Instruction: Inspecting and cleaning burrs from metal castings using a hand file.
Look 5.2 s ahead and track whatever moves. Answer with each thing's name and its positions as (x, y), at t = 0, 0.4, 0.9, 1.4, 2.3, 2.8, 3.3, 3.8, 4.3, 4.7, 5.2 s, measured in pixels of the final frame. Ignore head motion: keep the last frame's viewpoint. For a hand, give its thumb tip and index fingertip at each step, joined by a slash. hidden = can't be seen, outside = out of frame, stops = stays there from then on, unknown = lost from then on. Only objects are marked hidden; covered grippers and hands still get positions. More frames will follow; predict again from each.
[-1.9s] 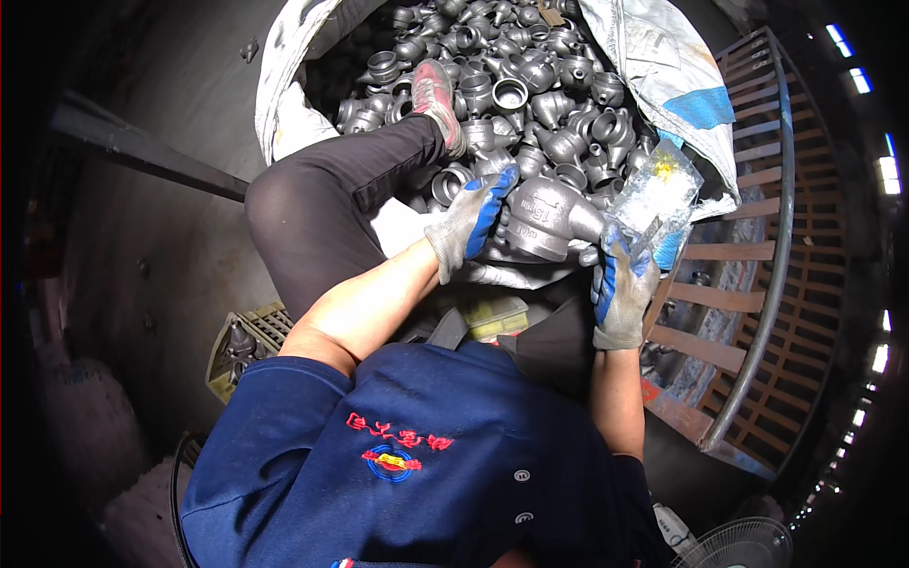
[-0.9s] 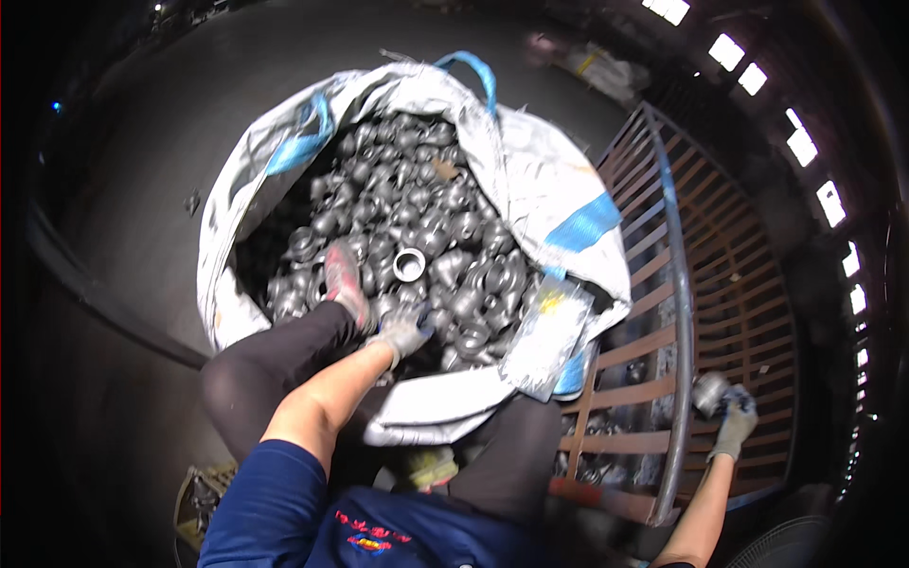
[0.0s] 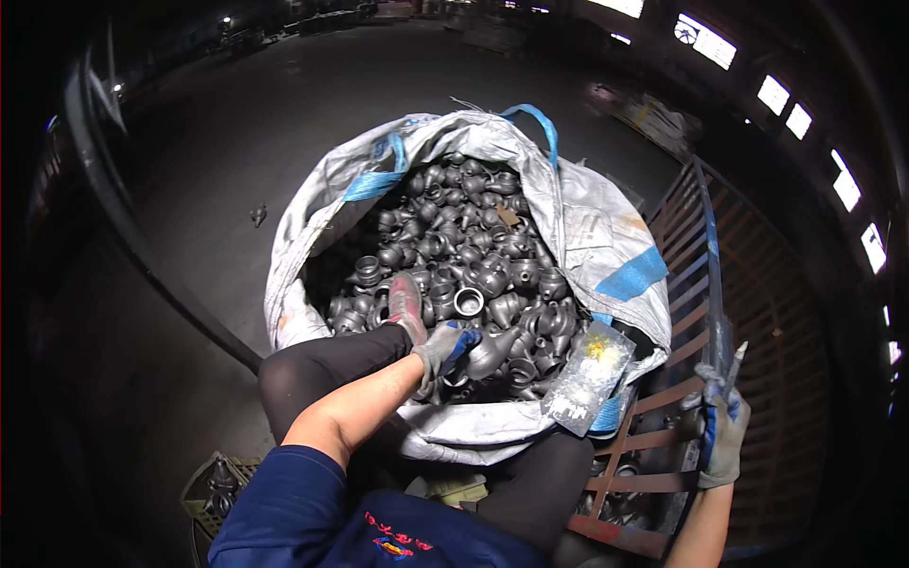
grey metal pipe casting: (486, 355) (481, 391) (492, 389) (481, 380) (480, 377) (481, 379) (497, 372) (496, 380) (502, 389) (504, 406) (480, 385)
thin metal hand file: (734, 368) (539, 379) (565, 399) (536, 409) (533, 407) (540, 407) (557, 403) (552, 413) (580, 400) (562, 367) (513, 399)
left hand: (475, 342)/(469, 346) (466, 373)/(471, 377) (454, 351)/(466, 341) (443, 358)/(459, 359) (449, 349)/(465, 348) (449, 356)/(467, 350) (458, 348)/(465, 342) (462, 365)/(479, 343) (470, 365)/(481, 349) (497, 405)/(500, 408) (470, 401)/(480, 380)
right hand: (711, 385)/(702, 372) (520, 386)/(524, 375) (530, 405)/(533, 395) (507, 414)/(515, 398) (504, 416)/(508, 399) (512, 415)/(511, 405) (537, 409)/(533, 405) (534, 419)/(533, 404) (547, 417)/(550, 398) (540, 384)/(532, 372) (520, 433)/(519, 403)

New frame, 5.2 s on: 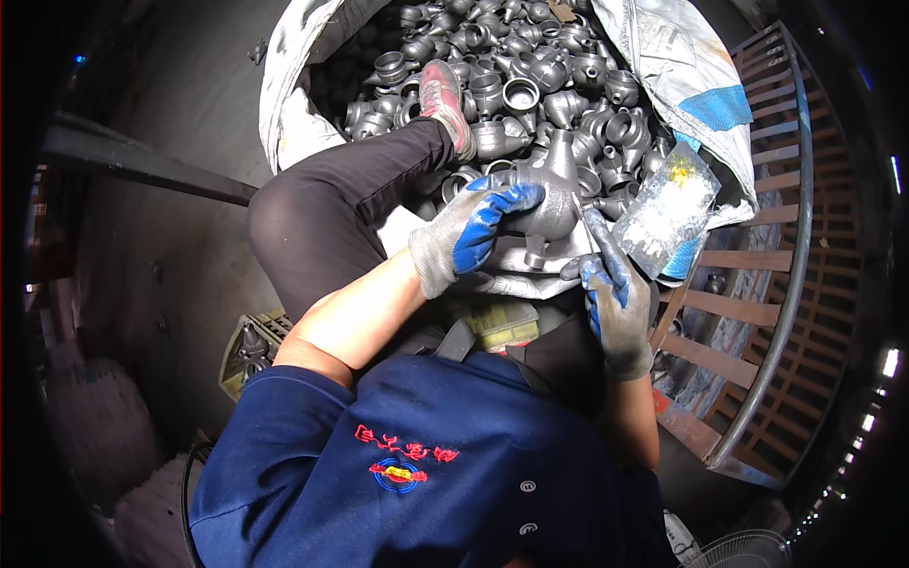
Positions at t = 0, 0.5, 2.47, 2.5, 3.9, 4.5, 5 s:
grey metal pipe casting: (547, 199) (548, 186) stops
left hand: (532, 221)/(547, 192) (540, 226)/(550, 199) (544, 226)/(548, 194) stops

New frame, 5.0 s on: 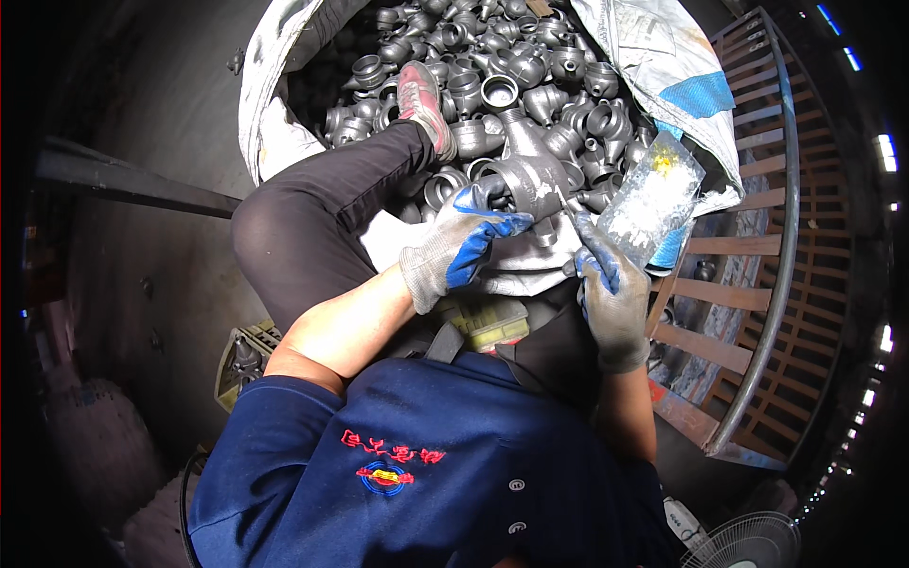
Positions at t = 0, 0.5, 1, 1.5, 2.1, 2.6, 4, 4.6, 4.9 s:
grey metal pipe casting: (530, 176) (531, 195) (537, 196) (537, 202) (536, 200) (538, 205) (586, 234) (568, 227) (560, 214)
thin metal hand file: (567, 206) (587, 210) (595, 219) (596, 222) (599, 226) (611, 239) hidden (655, 224) (651, 220)
left hand: (533, 226)/(541, 190) (528, 199)/(527, 188) (536, 226)/(541, 199) (534, 217)/(535, 202) (523, 210)/(530, 204) (534, 229)/(537, 206) (533, 221)/(530, 216) (523, 193)/(542, 185) (519, 187)/(531, 178)
right hand: (590, 262)/(585, 231) (582, 253)/(589, 220) (594, 254)/(591, 232) (587, 257)/(591, 226) (588, 260)/(591, 230) (602, 262)/(599, 234) (644, 226)/(634, 219) (638, 227)/(629, 213) (627, 226)/(625, 218)

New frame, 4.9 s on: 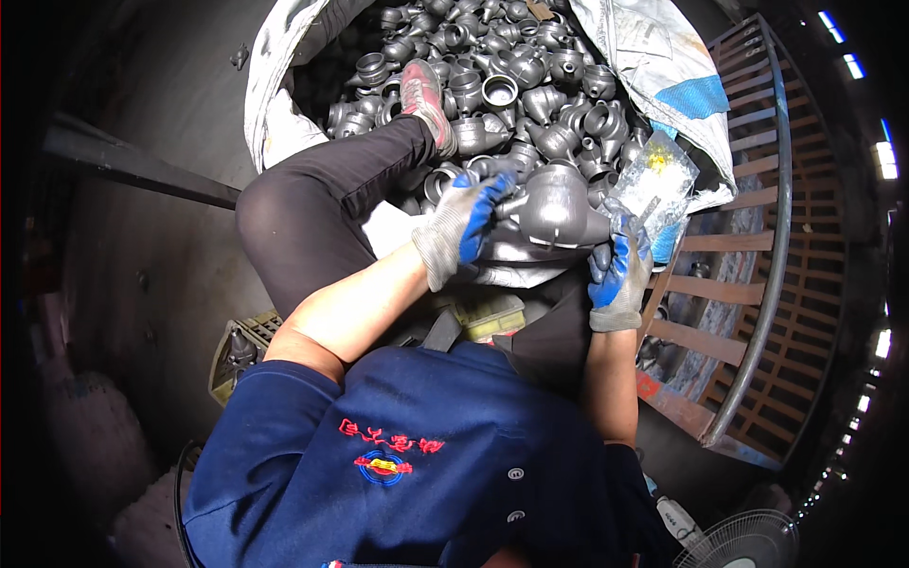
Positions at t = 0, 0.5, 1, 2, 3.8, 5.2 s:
grey metal pipe casting: (445, 183) (445, 183) (445, 183) (457, 186) (530, 223) (534, 182)
thin metal hand file: (645, 214) (633, 211) (637, 210) hidden (611, 213) (609, 217)
left hand: (518, 179)/(530, 172) (496, 164)/(510, 161) (518, 178)/(532, 202) (466, 193)/(453, 188) (524, 189)/(529, 180) (498, 156)/(509, 142)
right hand: (622, 219)/(620, 212) (607, 228)/(607, 213) (613, 229)/(619, 212) (758, 343)/(761, 344) (587, 198)/(589, 188) (580, 225)/(585, 209)

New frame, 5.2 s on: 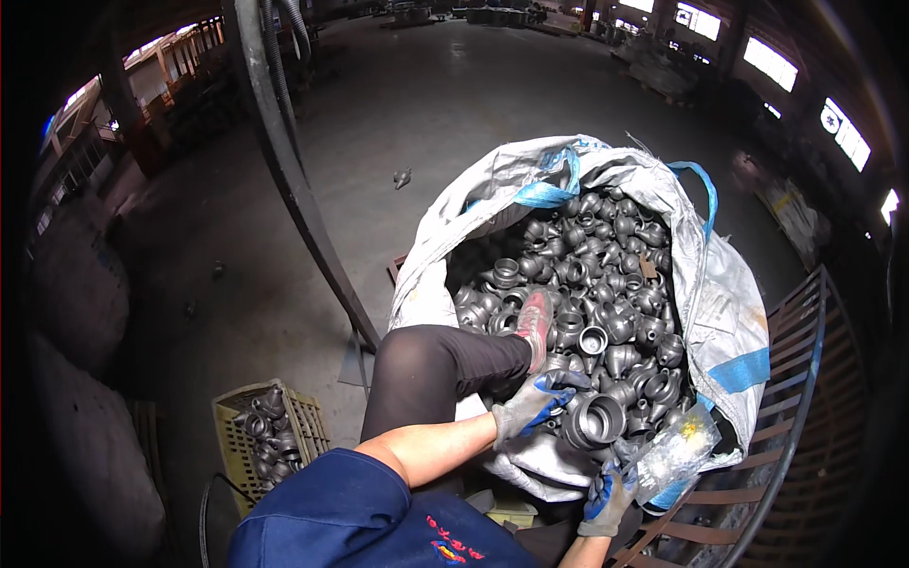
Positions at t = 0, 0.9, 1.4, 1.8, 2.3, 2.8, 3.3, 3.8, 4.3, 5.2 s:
grey metal pipe casting: (594, 422) (597, 423) (591, 423) (595, 423) (589, 432) (582, 437) (585, 432) (585, 433) (597, 435) (602, 453)
left hand: (576, 394)/(587, 386) (579, 394)/(592, 381) (572, 392)/(585, 387) (577, 400)/(589, 397) (576, 395)/(582, 400) (574, 385)/(575, 401) (579, 406)/(584, 407) (566, 410)/(573, 425) (581, 396)/(578, 421) (584, 461)/(608, 425)
right hand: (611, 462)/(619, 451) (616, 465)/(618, 460) (604, 462)/(622, 445) (609, 465)/(632, 444) (620, 464)/(628, 455) (619, 466)/(622, 462) (622, 460)/(632, 455) (609, 460)/(617, 460) (620, 466)/(629, 459) (616, 464)/(603, 464)

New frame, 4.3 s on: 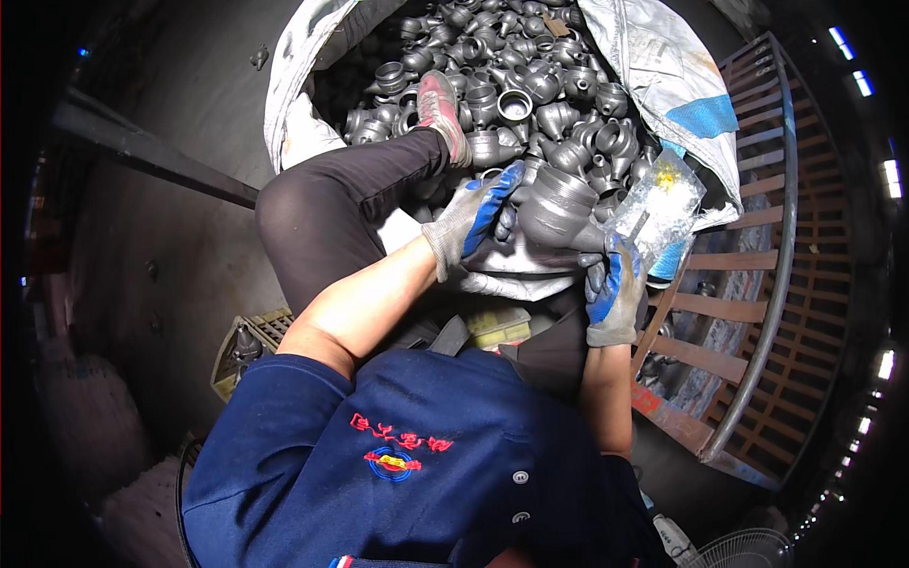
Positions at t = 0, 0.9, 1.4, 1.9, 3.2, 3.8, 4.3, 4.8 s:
grey metal pipe casting: (558, 210) (573, 231) (589, 216) (565, 211) hidden hidden hidden hidden
grey metal pipe casting: (494, 146) (494, 146) (494, 146) (494, 146) (490, 152) (526, 154) (551, 190) (554, 194)
thin metal hand file: (636, 229) hidden hidden (648, 239) (784, 367) (830, 344) (624, 234) (621, 231)
left hand: (518, 169)/(530, 201) (552, 249)/(564, 194) (540, 218)/(557, 185) (524, 188)/(531, 188) (510, 152)/(487, 141) (517, 145)/(523, 147) (556, 195)/(547, 173) (502, 145)/(515, 136)
right hand: (602, 243)/(610, 232) (596, 241)/(581, 244) (638, 240)/(625, 235) (622, 245)/(621, 230) (767, 371)/(765, 368) (809, 336)/(813, 314) (595, 229)/(606, 209) (596, 218)/(595, 215)

